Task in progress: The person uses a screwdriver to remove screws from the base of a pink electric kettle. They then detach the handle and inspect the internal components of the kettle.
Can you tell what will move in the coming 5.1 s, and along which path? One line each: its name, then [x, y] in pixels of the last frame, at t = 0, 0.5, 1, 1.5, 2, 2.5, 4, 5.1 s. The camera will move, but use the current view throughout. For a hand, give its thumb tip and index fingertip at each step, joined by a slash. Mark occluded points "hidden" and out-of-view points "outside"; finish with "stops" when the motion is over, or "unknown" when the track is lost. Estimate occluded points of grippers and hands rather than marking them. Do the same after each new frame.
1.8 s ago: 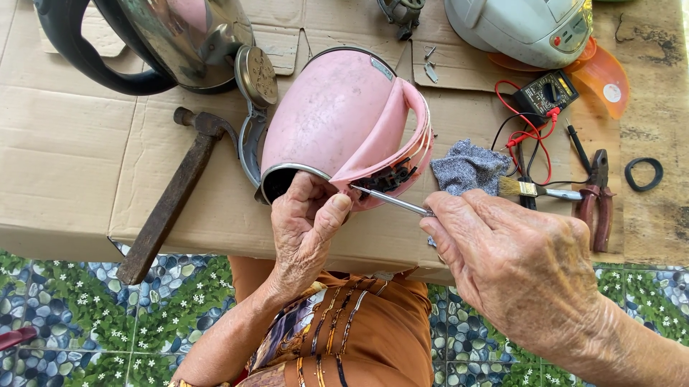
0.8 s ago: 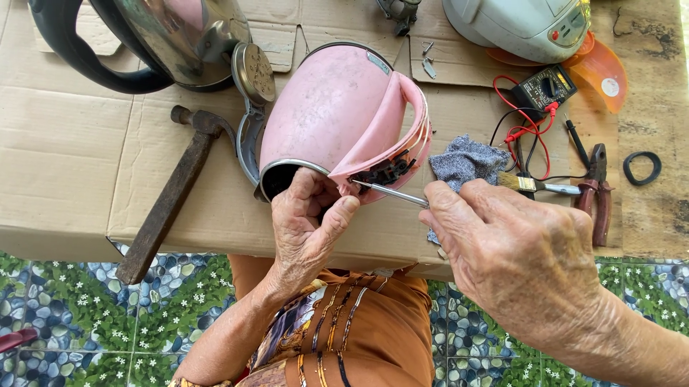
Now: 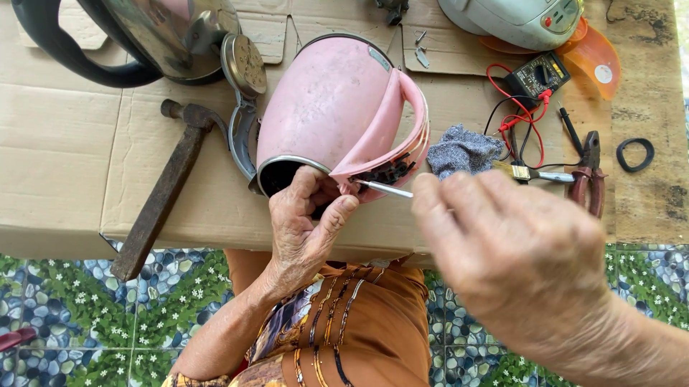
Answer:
metal screwdriver: [407, 193] [418, 191] [406, 186] [410, 195] [386, 204] [403, 198] [383, 188] [400, 194]
left hand: [355, 203]/[347, 188] [356, 205]/[346, 191] [354, 201]/[344, 185] [350, 200]/[339, 188] [346, 198]/[335, 184] [347, 201]/[337, 186] [339, 200]/[329, 186] [345, 203]/[333, 188]
right hand: [441, 190]/[433, 167] [433, 203]/[459, 199] [452, 162]/[453, 166] [414, 192]/[452, 212] [428, 181]/[430, 173] [412, 199]/[424, 189] [411, 171]/[404, 170] [411, 196]/[420, 193]

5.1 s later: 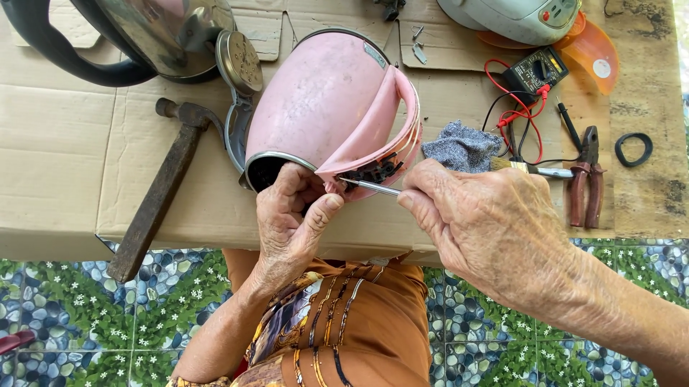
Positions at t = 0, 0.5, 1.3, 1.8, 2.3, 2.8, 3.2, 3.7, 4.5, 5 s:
metal screwdriver: [396, 192] [391, 190] [398, 184] [397, 185] [397, 184] [403, 190] [403, 196] [411, 198] [400, 190] [406, 195]
left hand: [341, 202]/[329, 186] [346, 205]/[335, 187] [352, 203]/[338, 188] [345, 197]/[330, 184] [345, 198]/[330, 185] [349, 205]/[332, 181] [350, 207]/[336, 180] [353, 209]/[338, 184] [350, 204]/[334, 179] [348, 206]/[332, 181]
right hand: [408, 194]/[417, 191] [419, 182]/[418, 174] [417, 165]/[423, 159] [413, 180]/[418, 167] [424, 181]/[413, 164] [411, 191]/[412, 172] [412, 202]/[416, 189] [414, 206]/[415, 194] [426, 181]/[416, 166] [412, 205]/[411, 188]

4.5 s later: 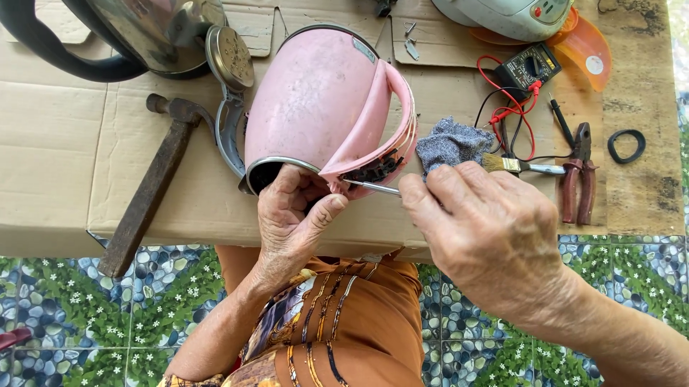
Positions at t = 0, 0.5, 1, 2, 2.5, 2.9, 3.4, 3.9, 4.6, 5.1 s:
pink electric kettle: [320, 110] [320, 112] [321, 111] [310, 107] [306, 107] [303, 105] [287, 122] [279, 125] [261, 131] [238, 129]
metal screwdriver: [396, 192] [403, 198] [404, 196] [382, 173] [391, 181] [403, 171] [408, 175] [399, 181] [378, 187] [375, 189]
left hand: [346, 206]/[330, 181] [345, 208]/[329, 182] [347, 208]/[333, 183] [334, 200]/[322, 176] [314, 191]/[302, 165] [304, 191]/[293, 161] [282, 215]/[265, 186] [265, 210]/[249, 180] [218, 218]/[211, 193] [154, 198]/[158, 166]
right hand: [422, 183]/[413, 168] [409, 207]/[408, 190] [411, 204]/[411, 192] [407, 160]/[402, 158] [399, 189]/[402, 170] [394, 186]/[402, 165] [401, 183]/[407, 174] [396, 188]/[398, 180] [378, 195]/[379, 189] [375, 206]/[378, 195]

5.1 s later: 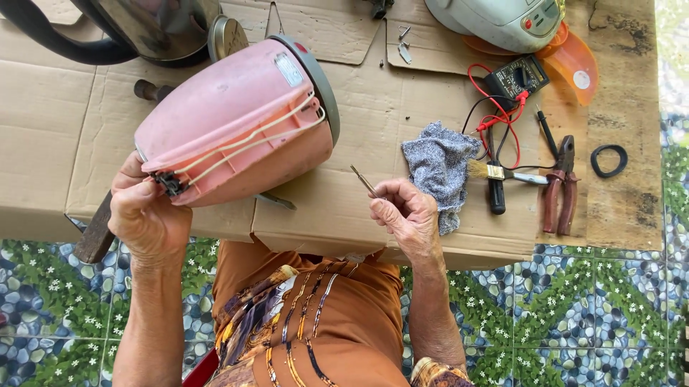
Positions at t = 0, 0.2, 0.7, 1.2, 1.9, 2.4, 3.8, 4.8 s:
pink electric kettle: [239, 124] [239, 128] [242, 135] [250, 135] [265, 122] [264, 120] [306, 117] [313, 118]
metal screwdriver: [372, 190] [373, 189] [366, 174] [436, 127] [410, 111] [411, 111] [391, 217] [386, 200]
left hand: [150, 187]/[157, 156] [145, 194]/[158, 148] [151, 200]/[167, 151] [170, 201]/[183, 157] [211, 190]/[214, 159] [208, 191]/[210, 160] [320, 213]/[310, 188] [335, 215]/[329, 188]
right hand: [371, 207]/[375, 196] [372, 206]/[375, 195] [361, 190]/[366, 176] [428, 141]/[434, 134] [405, 118]/[409, 114] [408, 117]/[411, 115] [387, 225]/[395, 206] [413, 210]/[394, 197]

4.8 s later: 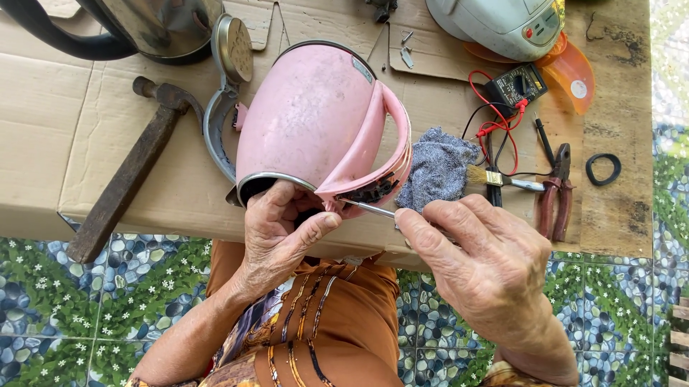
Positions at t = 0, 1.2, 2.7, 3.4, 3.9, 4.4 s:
pink electric kettle: [314, 127] [315, 133] [301, 103] [303, 105] [297, 100] [288, 83]
metal screwdriver: [391, 214] [386, 226] [379, 174] [355, 174] [376, 171] [338, 126]
left hand: [335, 226]/[330, 198] [338, 230]/[330, 206] [330, 183]/[319, 163] [333, 186]/[318, 167] [324, 179]/[311, 162] [320, 144]/[309, 131]
right hand: [417, 224]/[400, 213] [419, 236]/[406, 218] [405, 163]/[383, 124] [391, 177]/[384, 170] [382, 198]/[389, 150] [387, 119]/[391, 121]

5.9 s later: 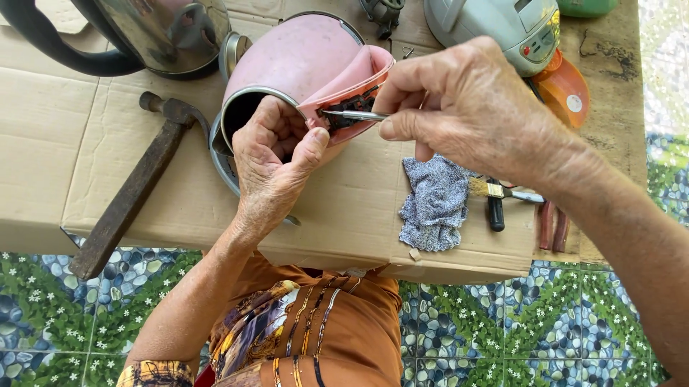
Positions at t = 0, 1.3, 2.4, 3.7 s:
metal screwdriver: [377, 116] [366, 119] [366, 127] [360, 128]
left hand: [324, 138]/[314, 124] [333, 140]/[320, 128] [332, 151]/[323, 136] [305, 127]/[316, 133]
right hand: [393, 139]/[385, 130] [385, 102]/[396, 115] [387, 103]/[393, 110] [375, 109]/[386, 118]

